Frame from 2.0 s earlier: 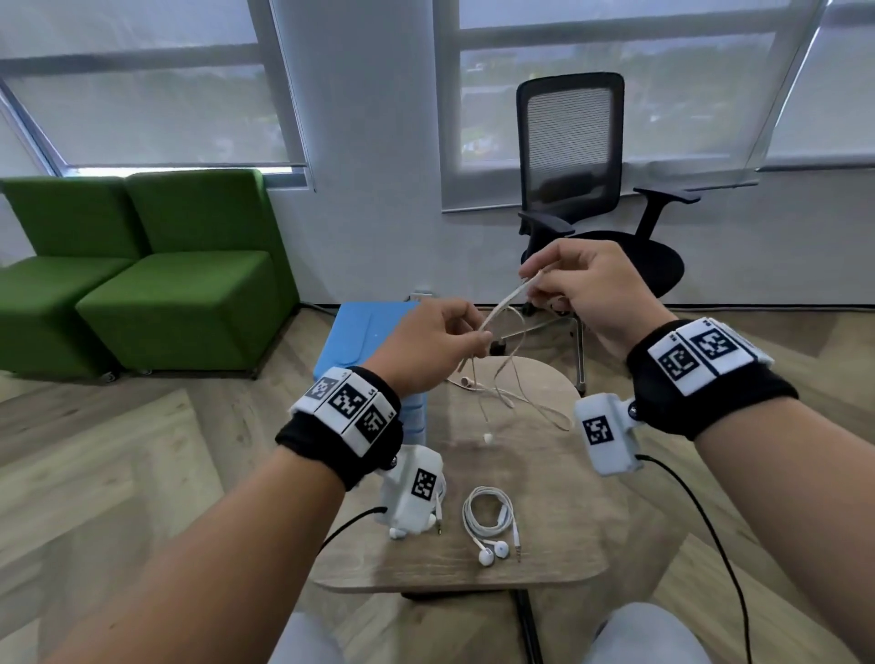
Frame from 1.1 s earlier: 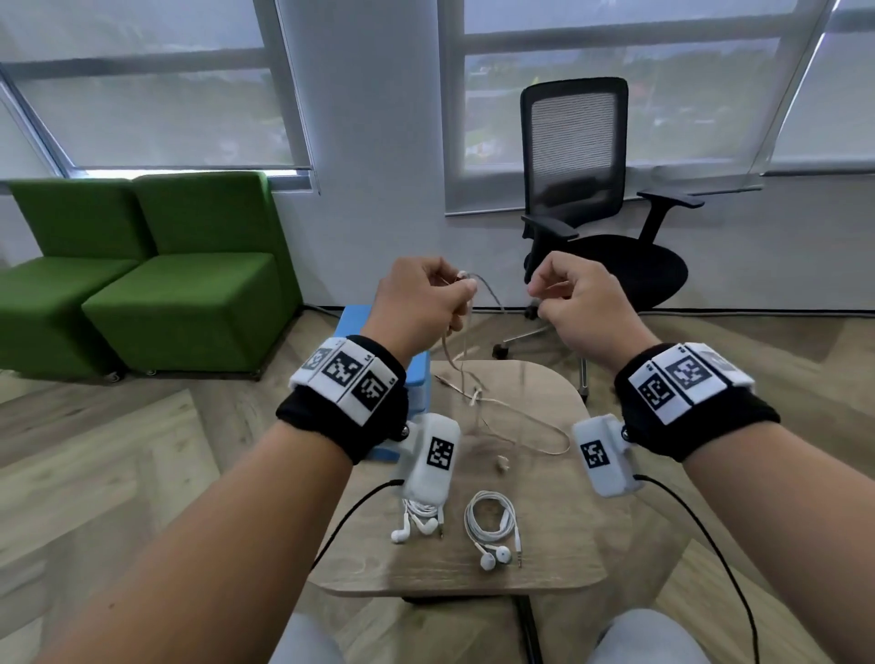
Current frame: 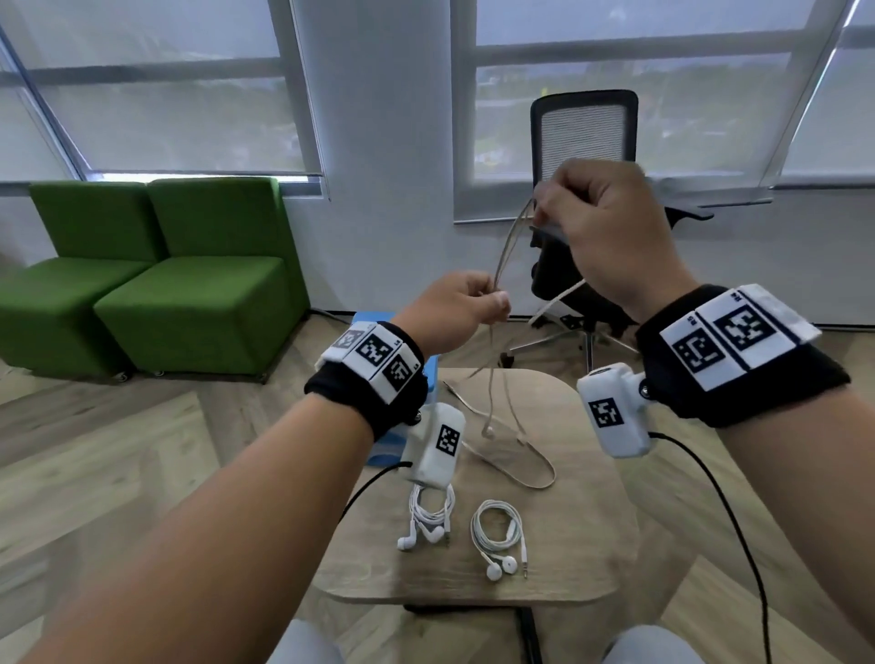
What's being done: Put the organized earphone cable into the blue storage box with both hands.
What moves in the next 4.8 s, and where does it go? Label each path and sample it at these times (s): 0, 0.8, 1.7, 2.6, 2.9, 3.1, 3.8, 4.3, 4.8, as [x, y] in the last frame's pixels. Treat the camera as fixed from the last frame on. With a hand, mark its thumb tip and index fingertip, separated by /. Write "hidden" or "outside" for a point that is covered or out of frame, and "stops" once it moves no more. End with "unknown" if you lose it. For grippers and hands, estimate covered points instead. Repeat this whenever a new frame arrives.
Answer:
beige earphone cable: [498, 315] [491, 217] [513, 282] [453, 324] [425, 353] [456, 399] [441, 347] [443, 348] [444, 320]
left hand: [502, 298]/[504, 310] [463, 214]/[459, 232] [468, 255]/[477, 287] [407, 277]/[442, 274] [372, 289]/[388, 279] [413, 311]/[442, 321] [439, 297]/[473, 327] [448, 298]/[484, 325] [419, 253]/[444, 246]
right hand: [537, 183]/[544, 226] [587, 246]/[581, 275] [528, 309]/[527, 337] [457, 348]/[481, 388] [438, 383]/[485, 421] [430, 373]/[479, 404] [450, 320]/[450, 328] [482, 302]/[491, 328] [438, 335]/[482, 380]

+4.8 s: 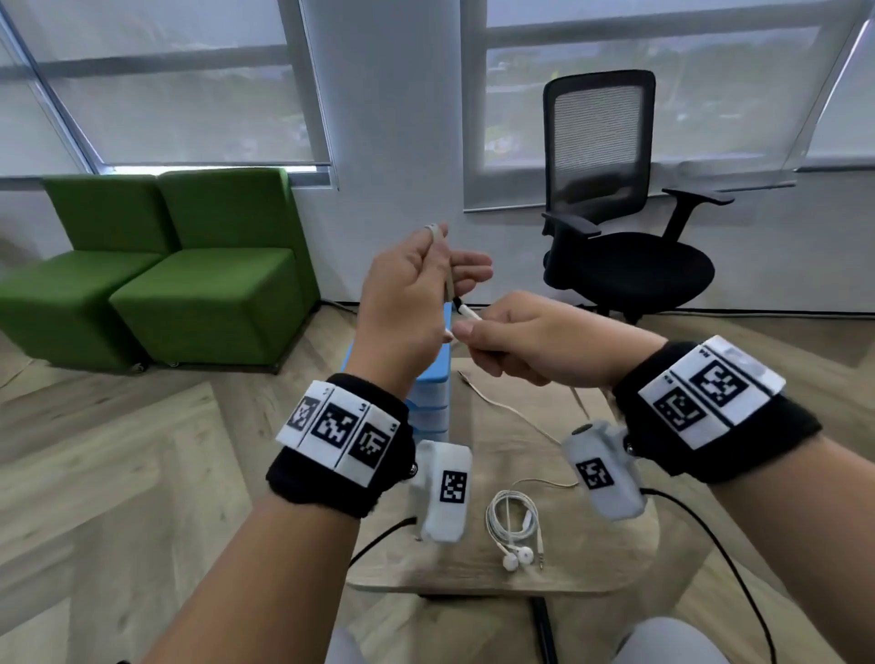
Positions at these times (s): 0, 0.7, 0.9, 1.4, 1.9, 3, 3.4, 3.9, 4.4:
beige earphone cable: [461, 307] [500, 270] [511, 275] [479, 266] [471, 243] [455, 243] [484, 203] [475, 236] [455, 249]
left hand: [435, 238]/[461, 230] [485, 265]/[501, 304] [485, 264]/[490, 303] [457, 215]/[484, 245] [441, 207]/[459, 189] [440, 157]/[479, 159] [461, 197]/[493, 214] [465, 206]/[483, 246] [439, 172]/[465, 173]
right hand: [454, 322]/[500, 368] [510, 252]/[518, 268] [485, 290]/[493, 278] [505, 259]/[493, 280] [489, 247]/[504, 282] [478, 287]/[479, 314] [499, 173]/[508, 221] [487, 233]/[495, 228] [478, 270]/[481, 294]

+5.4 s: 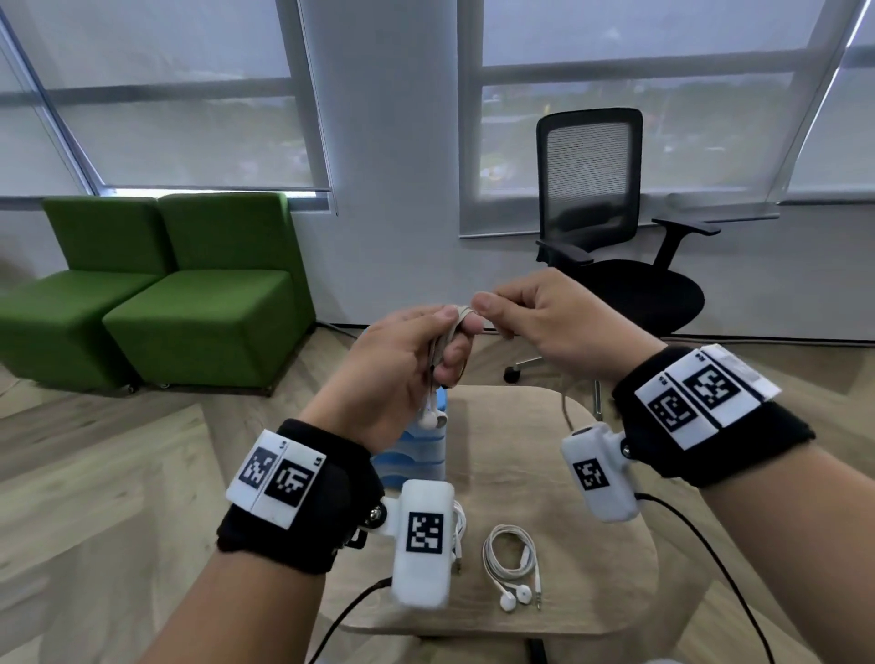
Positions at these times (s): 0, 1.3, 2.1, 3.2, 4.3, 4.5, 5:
beige earphone cable: [443, 345] [456, 339] [469, 387] [474, 444] [462, 448] [474, 456] [505, 453]
left hand: [450, 309]/[480, 331] [437, 300]/[461, 319] [454, 350]/[459, 361] [468, 412]/[470, 407] [450, 416]/[452, 411] [469, 421]/[471, 418] [505, 450]/[493, 430]
right hand: [474, 300]/[515, 337] [473, 306]/[458, 319] [477, 358]/[483, 382] [502, 419]/[485, 417] [492, 481]/[483, 435] [487, 451]/[488, 423] [515, 452]/[524, 439]

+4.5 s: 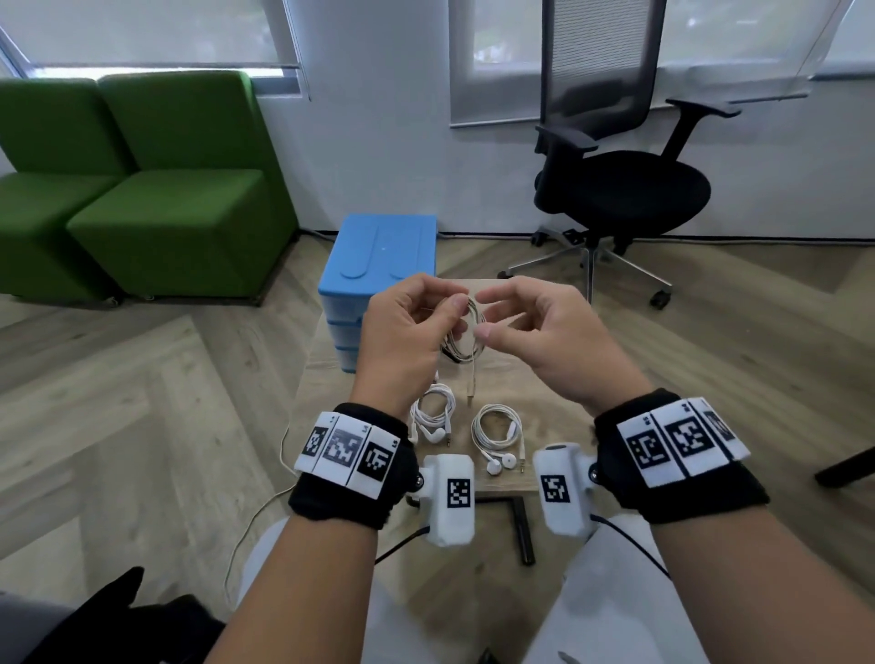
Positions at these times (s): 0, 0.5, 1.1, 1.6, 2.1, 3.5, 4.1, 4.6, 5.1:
beige earphone cable: [463, 333] [497, 333] [507, 360] [506, 362] [491, 370] stops
clear plastic drawer: [344, 309] [344, 309] [344, 309] [344, 309] [344, 309] [378, 325] [375, 359] [385, 357] [385, 357]
left hand: [458, 300]/[460, 297] [495, 332]/[484, 313] [500, 349]/[495, 338] [491, 342]/[493, 335] [497, 315]/[509, 302] [340, 301]/[349, 308] [322, 306]/[325, 283] [328, 312]/[333, 267] [327, 308]/[341, 256]
right hand: [476, 329]/[478, 302] [505, 334]/[515, 322] [517, 361]/[526, 354] [522, 362]/[521, 356] [517, 321]/[509, 319] [418, 279]/[401, 267] [415, 281]/[401, 266] [452, 277]/[434, 264] [504, 351]/[501, 347]

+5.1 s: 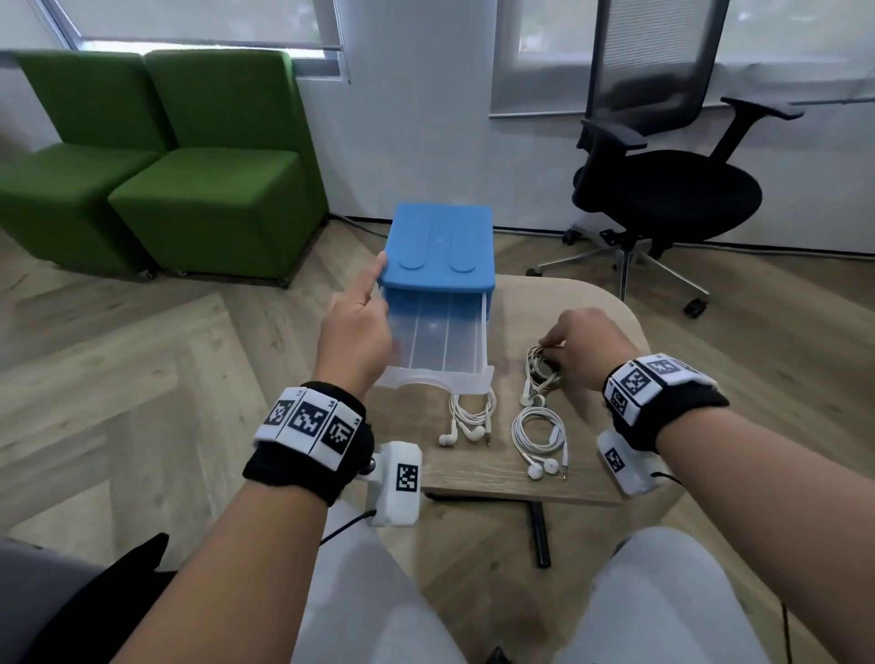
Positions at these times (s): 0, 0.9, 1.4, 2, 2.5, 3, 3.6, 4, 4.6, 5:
beige earphone cable: [541, 370] [529, 260] [424, 310] [428, 334] [431, 313] [447, 309] stops
coiled white earphones: [540, 437] [540, 437] [540, 437] [540, 437] [540, 437] [540, 437] [534, 437] [544, 356] [438, 300] [422, 310]
blue storage box: [439, 270] [443, 267] [438, 257] [443, 260] [442, 263] [444, 264] [441, 266] [442, 264] [430, 253] [439, 255]
right hand: [547, 352]/[543, 347] [545, 235]/[540, 239] [461, 286]/[450, 271] [449, 317]/[461, 325] [458, 296]/[465, 306] [485, 293]/[496, 309] [535, 413]/[540, 410] [538, 340]/[547, 345] [443, 265]/[456, 269] [455, 290]/[457, 295]

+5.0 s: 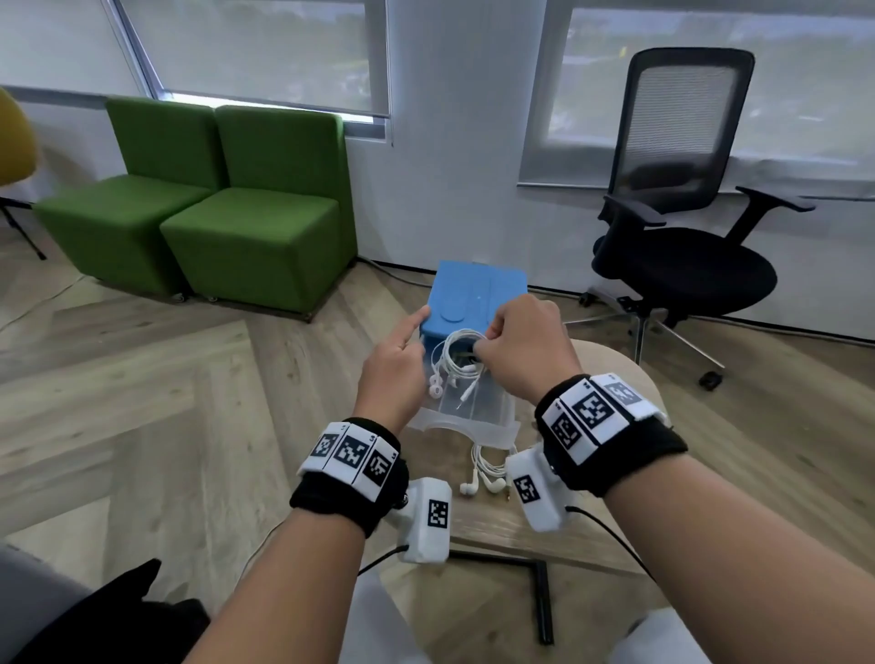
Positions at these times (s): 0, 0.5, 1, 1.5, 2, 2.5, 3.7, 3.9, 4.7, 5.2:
coiled white earphones: [458, 360] [473, 386] [473, 386] [473, 386] [473, 386] [473, 386] [473, 386] [473, 386] hidden hidden
coiled white earphones: [487, 468] [487, 468] [491, 468] [548, 396] [535, 266] [457, 316] [469, 374] [469, 374] hidden hidden
blue storage box: [472, 309] [475, 318] [477, 319] [477, 320] [476, 320] [458, 315] [476, 319] [476, 319] [475, 334] [476, 335]
clear plastic drawer: [466, 401] [466, 401] [466, 401] [466, 401] [466, 401] [466, 401] [466, 397] [467, 383] [469, 352] [471, 354]
left hand: [413, 344]/[433, 305] [408, 344]/[429, 305] [412, 342]/[433, 303] [410, 342]/[431, 303] [410, 343]/[432, 304] [418, 340]/[437, 304] [412, 347]/[434, 307] [412, 342]/[433, 305] [441, 353]/[448, 302] [446, 320]/[448, 302]
right hand: [489, 344]/[490, 349] [521, 339]/[520, 350] [506, 440]/[505, 437] [548, 372]/[556, 381] [535, 237]/[539, 243] [466, 287]/[468, 292] [479, 437]/[476, 385] [483, 416]/[484, 347] [497, 361]/[503, 297] [495, 363]/[504, 300]

